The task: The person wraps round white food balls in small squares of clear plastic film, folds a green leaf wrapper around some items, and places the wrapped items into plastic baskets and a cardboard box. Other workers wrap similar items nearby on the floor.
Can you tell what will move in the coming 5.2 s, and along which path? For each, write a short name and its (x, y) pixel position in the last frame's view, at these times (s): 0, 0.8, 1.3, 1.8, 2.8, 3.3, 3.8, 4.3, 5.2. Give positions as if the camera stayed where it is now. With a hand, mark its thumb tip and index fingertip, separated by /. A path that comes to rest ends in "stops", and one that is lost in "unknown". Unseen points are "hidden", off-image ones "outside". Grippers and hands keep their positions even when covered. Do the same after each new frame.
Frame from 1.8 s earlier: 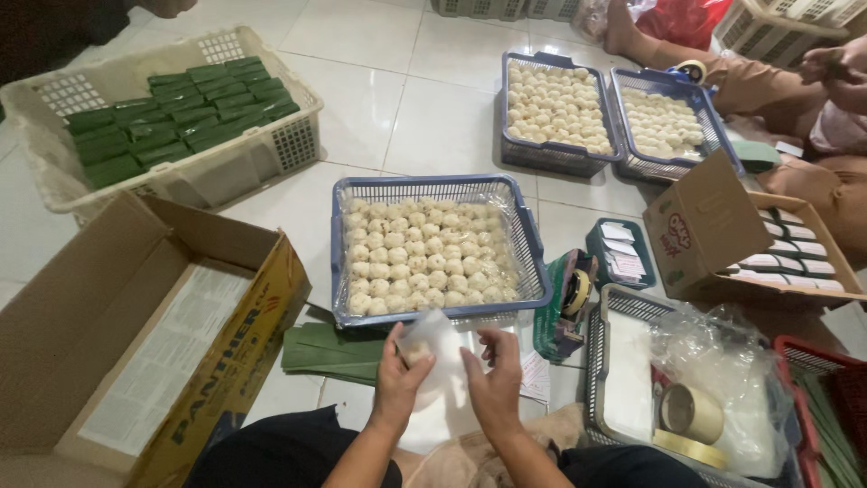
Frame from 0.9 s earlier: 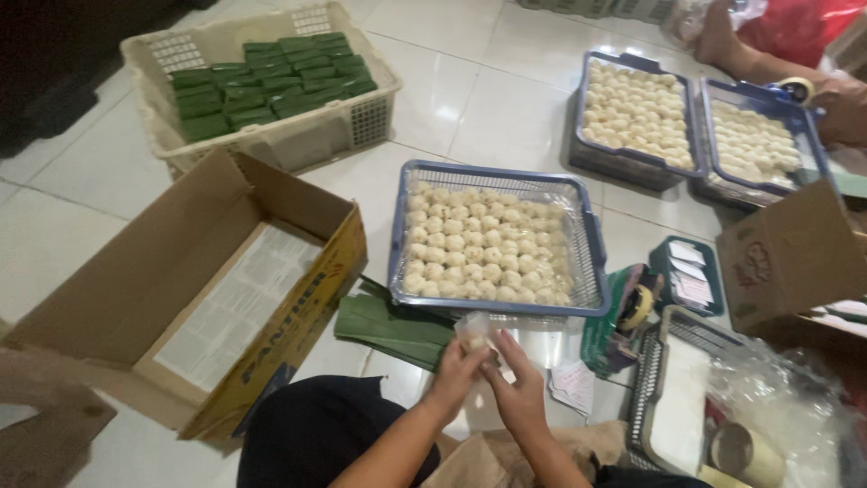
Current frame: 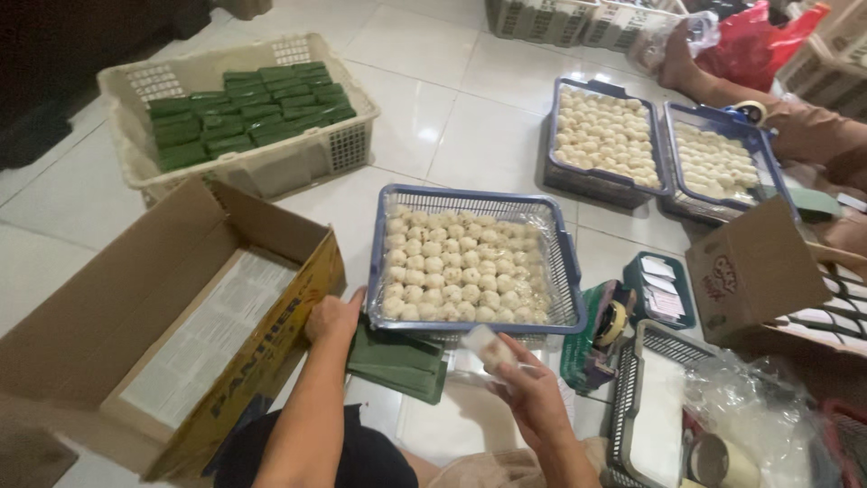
white food balls in clear film: (493, 352) (485, 381) (482, 391) hidden hidden hidden hidden hidden hidden
green leaf wrapper: (393, 359) (493, 390) (511, 413) (511, 393) (509, 384) (580, 375) (592, 380) (558, 374) (489, 398)
left hand: (365, 291)/(343, 310) (420, 361)/(456, 356) (458, 377)/(475, 357) (473, 387)/(471, 361) (471, 385)/(456, 346) (471, 346)/(467, 335) (494, 356)/(475, 352) (461, 349)/(463, 342) (415, 349)/(411, 349)
right hand: (508, 371)/(506, 343) (501, 391)/(498, 366) (489, 404)/(490, 390) (487, 397)/(492, 372) (482, 388)/(486, 367) (522, 372)/(546, 330) (529, 389)/(537, 354) (521, 384)/(531, 343) (494, 379)/(509, 332)

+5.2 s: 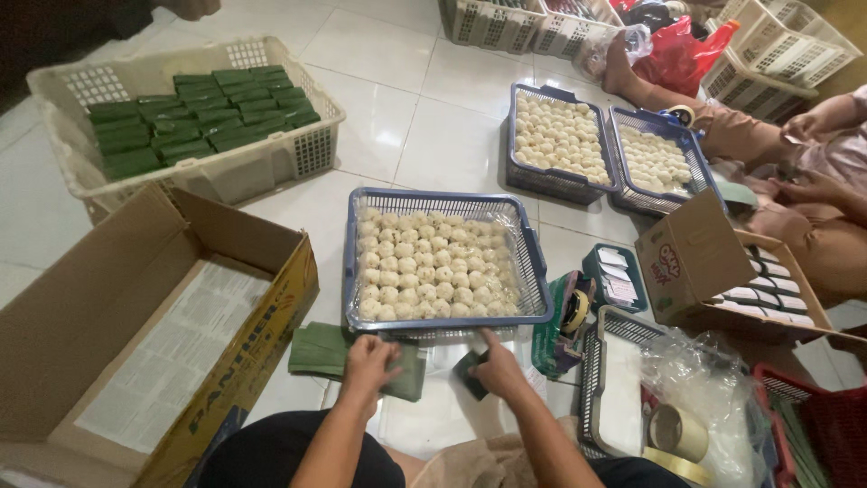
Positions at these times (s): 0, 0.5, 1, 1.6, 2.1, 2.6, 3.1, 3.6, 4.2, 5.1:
green leaf wrapper: (471, 373) (462, 372) (450, 372) (432, 372) (419, 372) (421, 372) (424, 368) (427, 369) (417, 365) (435, 373)
small white paper label: hidden hidden hidden (524, 392) (524, 392) (536, 383) (457, 379) (437, 372) (426, 361) hidden
left hand: (391, 343)/(387, 344) (441, 360)/(439, 356) (452, 371)/(446, 353) (435, 367)/(435, 352) (427, 366)/(417, 347) (430, 367)/(422, 349) (432, 362)/(427, 339) (441, 369)/(437, 338) (427, 362)/(419, 339) (423, 356)/(426, 357)
right hand: (468, 366)/(479, 322) (469, 372)/(473, 353) (467, 368)/(465, 356) (524, 372)/(537, 388) (528, 376)/(540, 375) (541, 365)/(546, 368) (468, 372)/(466, 362) (451, 366)/(452, 357) (417, 384)/(434, 349) (585, 332)/(578, 343)

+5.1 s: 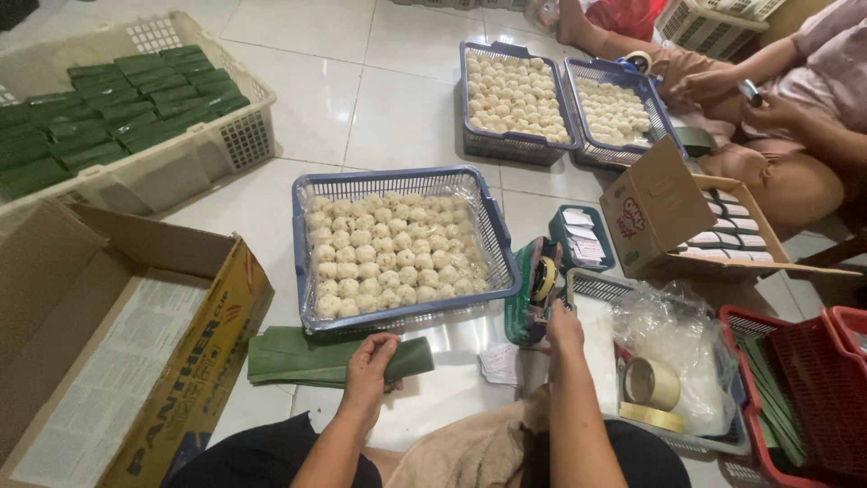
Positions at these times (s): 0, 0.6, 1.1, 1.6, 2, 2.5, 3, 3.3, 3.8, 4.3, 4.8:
green leaf wrapper: (406, 359) (408, 350) (411, 347) (407, 343) (415, 343) (414, 335) (345, 327) (114, 293) (197, 332) (206, 336) hidden
small white paper label: hidden hidden hidden (418, 336) (419, 339) (417, 331) (346, 319) (119, 287) hidden hidden hidden
left hand: (391, 344)/(395, 344) (400, 345)/(399, 336) (405, 349)/(400, 339) (410, 354)/(407, 348) (413, 356)/(411, 350) (411, 356)/(404, 347) (338, 338)/(327, 317) (118, 315)/(91, 303) (218, 339)/(191, 335) (217, 322)/(211, 312) (364, 391)/(365, 383)
right hand: (556, 296)/(550, 307) (531, 304)/(530, 308) (534, 309)/(532, 314) (503, 326)/(507, 328) (423, 342)/(430, 354) (437, 343)/(440, 319) (374, 323)/(371, 285) (181, 416)/(132, 379) outside outside (461, 376)/(459, 378)

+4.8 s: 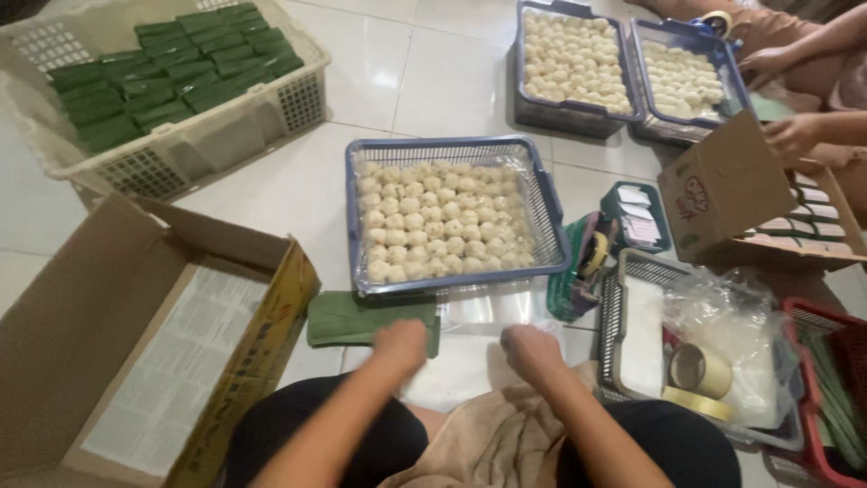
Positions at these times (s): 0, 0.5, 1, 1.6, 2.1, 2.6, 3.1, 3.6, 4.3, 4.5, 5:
clear plastic film square: (454, 373) (454, 373) (493, 358) (477, 350) (428, 308) (500, 215) (480, 225) (484, 259) (457, 298) (455, 296) (449, 298)
white food balls: hidden hidden hidden hidden hidden hidden (488, 236) (487, 261) (438, 299) stops
left hand: (417, 352)/(417, 345) (480, 368)/(480, 359) (484, 369)/(486, 361) (471, 333)/(458, 320) (403, 276)/(408, 279) (509, 228)/(512, 228) (513, 257)/(509, 250) (486, 266)/(480, 266) (445, 298)/(444, 290) (443, 308)/(438, 285) (451, 309)/(446, 297)
right hand: (510, 345)/(508, 347) (500, 330)/(505, 328) (522, 305)/(523, 302) (494, 336)/(495, 305) (495, 326)/(503, 295) (485, 325)/(490, 297) (496, 321)/(502, 300) (501, 284)/(512, 257) (462, 326)/(457, 305) (456, 315)/(452, 301) (450, 328)/(462, 291)

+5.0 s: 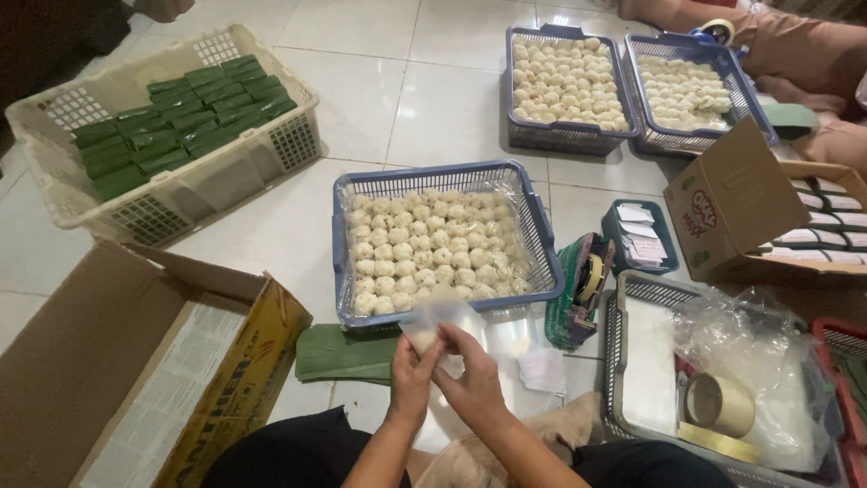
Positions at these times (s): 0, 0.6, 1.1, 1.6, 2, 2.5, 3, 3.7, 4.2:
clear plastic film square: (438, 331) (432, 338) (460, 312) (461, 314) (482, 310) (440, 341) (429, 355) hidden hidden
white food balls: (424, 340) (424, 340) (465, 318) (468, 318) (489, 313) (443, 341) (429, 355) hidden hidden
green leaf wrapper: (345, 354) (345, 354) (345, 354) (380, 359) (374, 356) (402, 343) (392, 358) (428, 352) (430, 343)
left hand: (438, 343)/(433, 330) (434, 338)/(436, 327) (352, 336)/(349, 337) (340, 328)/(319, 317) (338, 331)/(328, 328) (377, 335)/(401, 320) (380, 331)/(423, 318) (429, 350)/(433, 333) (420, 356)/(428, 325)
right hand: (433, 365)/(446, 326) (440, 355)/(451, 314) (482, 323)/(473, 304) (469, 333)/(475, 307) (487, 319)/(491, 302) (462, 342)/(465, 321) (443, 355)/(444, 342) (444, 355)/(446, 337) (431, 366)/(438, 338)

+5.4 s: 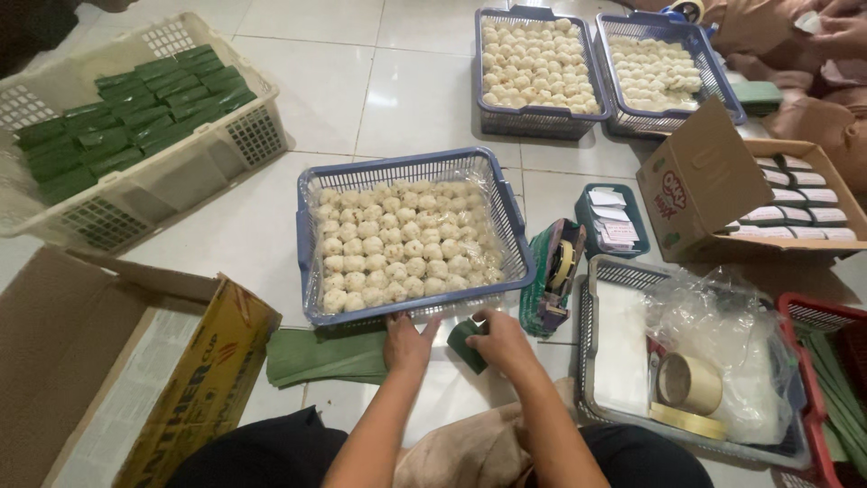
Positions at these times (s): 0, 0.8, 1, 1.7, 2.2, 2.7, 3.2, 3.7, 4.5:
green leaf wrapper: (469, 344) (465, 350) (471, 342) (410, 334) (408, 334) (389, 343) (385, 346) (389, 345) (391, 349)
left hand: (442, 316)/(409, 311) (433, 324)/(428, 322) (408, 328)/(399, 325) (369, 323)/(382, 327) (405, 334)/(405, 313) (396, 332)/(392, 316) (391, 338)/(381, 315) (397, 337)/(385, 313) (402, 341)/(395, 323)
right hand: (468, 340)/(476, 318) (467, 346)/(470, 331) (473, 341)/(475, 326) (423, 332)/(431, 319) (428, 328)/(426, 319) (494, 334)/(491, 331) (514, 347)/(514, 340) (526, 350)/(519, 339) (536, 336)/(534, 338)

